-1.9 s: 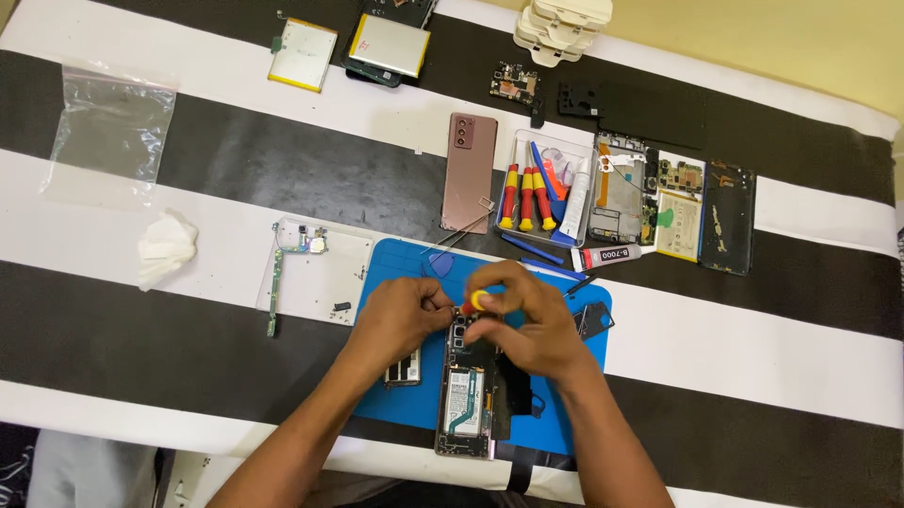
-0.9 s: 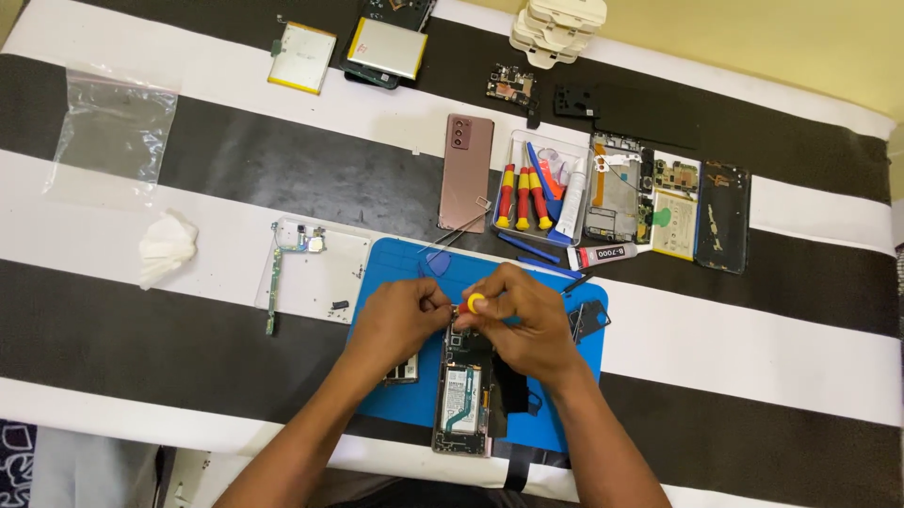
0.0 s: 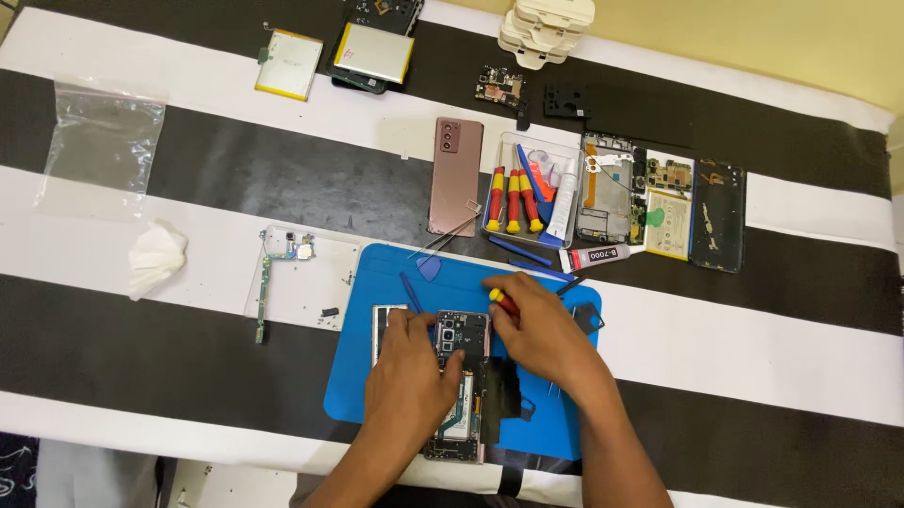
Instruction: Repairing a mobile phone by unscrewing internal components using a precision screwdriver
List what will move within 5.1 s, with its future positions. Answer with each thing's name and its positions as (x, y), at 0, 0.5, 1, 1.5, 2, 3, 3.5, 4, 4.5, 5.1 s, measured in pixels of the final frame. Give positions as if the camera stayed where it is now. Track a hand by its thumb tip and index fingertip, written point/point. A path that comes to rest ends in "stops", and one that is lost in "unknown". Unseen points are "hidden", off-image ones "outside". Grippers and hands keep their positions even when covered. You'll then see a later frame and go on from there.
red and yellow precision screwdriver: (504, 302) (544, 283) (522, 281) (454, 303) (369, 279) (472, 296) (468, 296) (455, 304) (441, 312) (448, 311)
left hand: (460, 353)/(434, 317) (410, 338)/(413, 318) (412, 376)/(430, 347) (318, 358)/(324, 334) (322, 353)/(324, 330) stops
right hand: (491, 309)/(480, 283) (538, 278)/(540, 245) (520, 295)/(510, 247) (465, 304)/(466, 265) (368, 279)/(369, 248) (476, 295)/(480, 264) (469, 299)/(476, 267) (448, 312)/(414, 311) (459, 305)/(437, 300) (462, 307)/(446, 300)

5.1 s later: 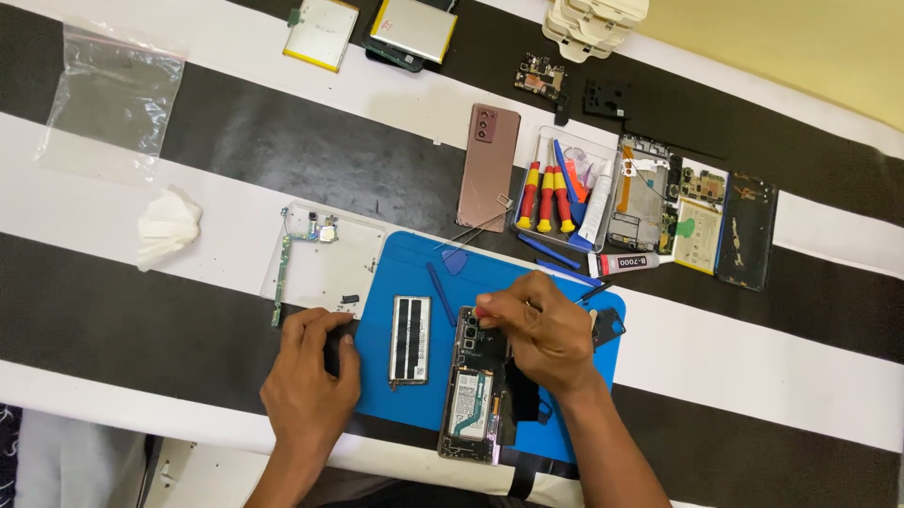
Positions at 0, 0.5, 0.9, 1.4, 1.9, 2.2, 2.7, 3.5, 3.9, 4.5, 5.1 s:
left hand: (345, 340)/(348, 316) (346, 339)/(349, 317) (345, 340)/(347, 316) (348, 345)/(353, 325) (504, 330)/(470, 302) (494, 326)/(480, 291) (497, 325)/(504, 261) (501, 315)/(508, 257) (493, 320)/(497, 295) (455, 255)/(472, 254) (445, 252)/(464, 249)
right hand: (494, 307)/(484, 300) (470, 322)/(471, 312) (480, 319)/(479, 312) (510, 297)/(494, 299) (491, 304)/(481, 295) (492, 303)/(485, 290) (489, 301)/(479, 283) (489, 304)/(480, 286) (496, 303)/(487, 294) (470, 313)/(475, 294) (472, 327)/(476, 308)

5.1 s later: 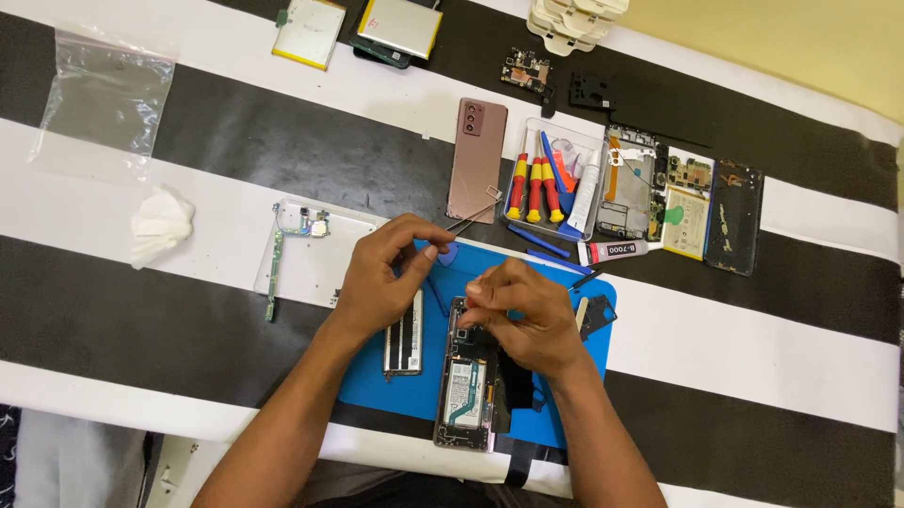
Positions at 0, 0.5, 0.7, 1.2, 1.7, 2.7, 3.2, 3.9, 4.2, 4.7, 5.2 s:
red and yellow precision screwdriver: (473, 299) (485, 293) (489, 291) (493, 278) (500, 277) (486, 293) (489, 293) (490, 293) (486, 295) (467, 303) (472, 299)
right hand: (462, 315)/(465, 296) (480, 298)/(490, 284) (481, 300)/(495, 279) (489, 278)/(493, 256) (493, 279)/(513, 252) (497, 287)/(483, 280) (496, 287)/(490, 278) (496, 286)/(490, 277) (493, 288)/(484, 280) (473, 305)/(443, 310) (471, 304)/(447, 312)

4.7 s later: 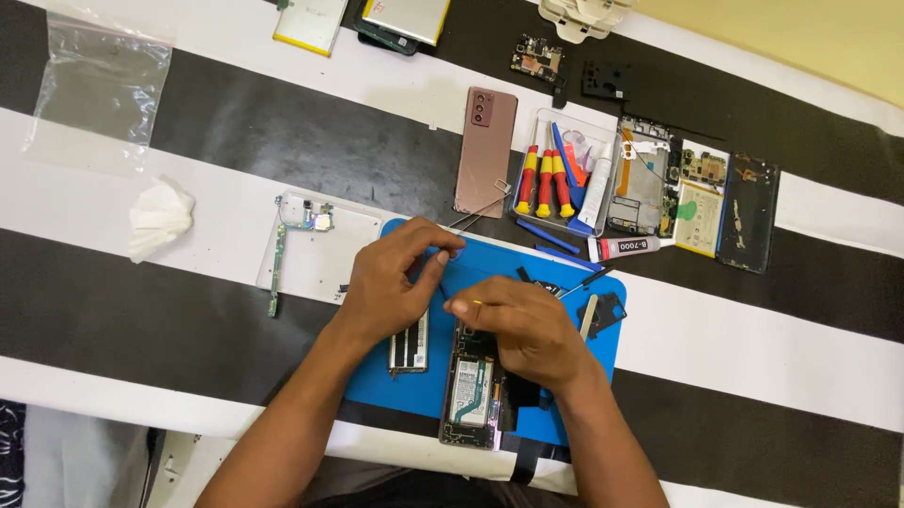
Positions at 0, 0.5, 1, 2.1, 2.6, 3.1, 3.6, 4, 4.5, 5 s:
red and yellow precision screwdriver: (476, 302) (481, 298) (485, 294) (343, 246) (371, 241) (550, 267) (557, 280) (555, 284) (554, 307) (553, 313)
left hand: (446, 246)/(465, 246) (444, 246)/(462, 249) (433, 241)/(455, 242) (282, 280)/(302, 270) (282, 282)/(302, 270) (287, 280)/(308, 271) (290, 278)/(310, 268) (292, 277)/(312, 270) (456, 367)/(473, 333) (467, 363)/(472, 328)
right hand: (482, 304)/(451, 310) (480, 303)/(456, 311) (476, 300)/(484, 280) (341, 246)/(353, 214) (373, 247)/(389, 213) (561, 271)/(611, 229) (567, 283)/(605, 244) (562, 290)/(597, 245) (570, 318)/(594, 297) (567, 325)/(591, 305)

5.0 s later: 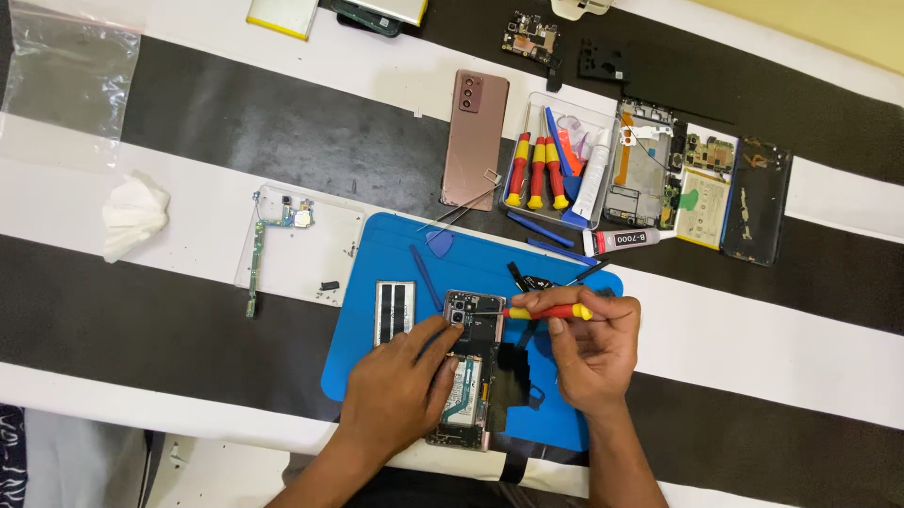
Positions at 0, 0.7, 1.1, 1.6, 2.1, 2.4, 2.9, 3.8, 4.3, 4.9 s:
right hand: (556, 324)/(580, 303) (552, 321)/(575, 300) (553, 315)/(576, 295) (552, 313)/(576, 296) (556, 319)/(579, 301) (557, 317)/(580, 304) (557, 304)/(588, 299) stops

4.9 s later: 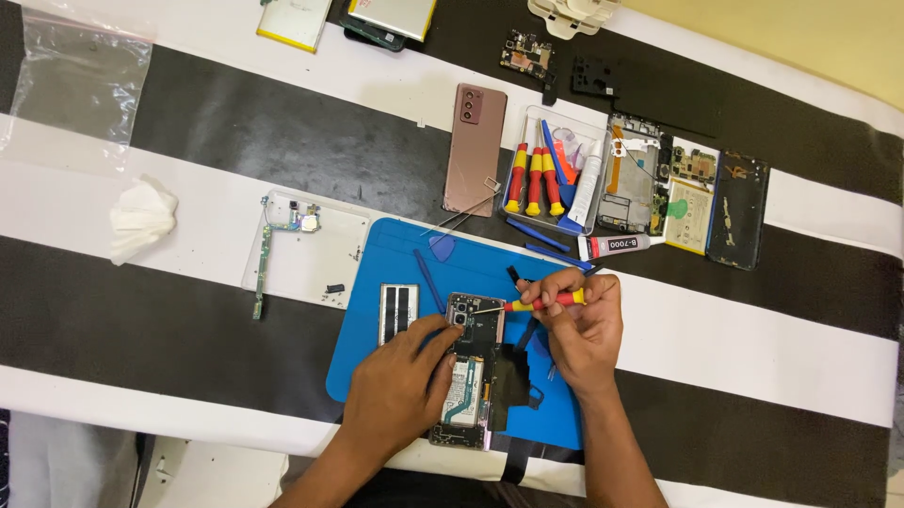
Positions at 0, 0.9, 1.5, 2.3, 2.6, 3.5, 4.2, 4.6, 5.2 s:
red and yellow precision screwdriver: (538, 302) (547, 318) (541, 320) (542, 323) (542, 319) (530, 311) (525, 311) (513, 321) (495, 323)
left hand: (451, 356)/(459, 329) (469, 344)/(467, 334) (464, 340)/(464, 335) (465, 342)/(463, 337) (463, 340)/(462, 333) (452, 338)/(459, 319) (446, 347)/(462, 325) stops
right hand: (551, 304)/(584, 304) (560, 318)/(598, 317) (555, 320)/(593, 319) (555, 326)/(587, 324) (547, 325)/(566, 302) (522, 321)/(566, 283) (512, 318)/(559, 290) (499, 333)/(537, 312) (506, 333)/(500, 319)

